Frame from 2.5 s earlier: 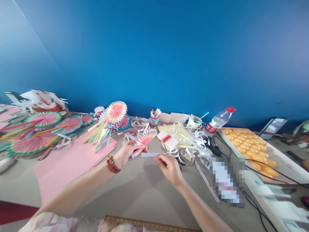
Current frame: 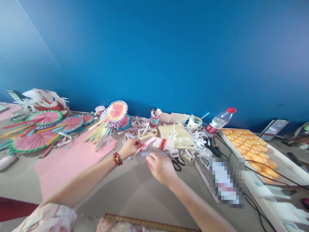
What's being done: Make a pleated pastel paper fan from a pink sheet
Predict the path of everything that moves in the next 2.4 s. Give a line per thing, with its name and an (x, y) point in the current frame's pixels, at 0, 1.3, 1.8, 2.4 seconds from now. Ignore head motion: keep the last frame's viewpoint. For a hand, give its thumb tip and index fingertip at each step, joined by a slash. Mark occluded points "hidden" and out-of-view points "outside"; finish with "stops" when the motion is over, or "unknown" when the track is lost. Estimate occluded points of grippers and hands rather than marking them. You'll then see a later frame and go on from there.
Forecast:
right hand: (150, 160)/(150, 163) (151, 155)/(151, 159) (154, 152)/(154, 155) (154, 156)/(154, 156)

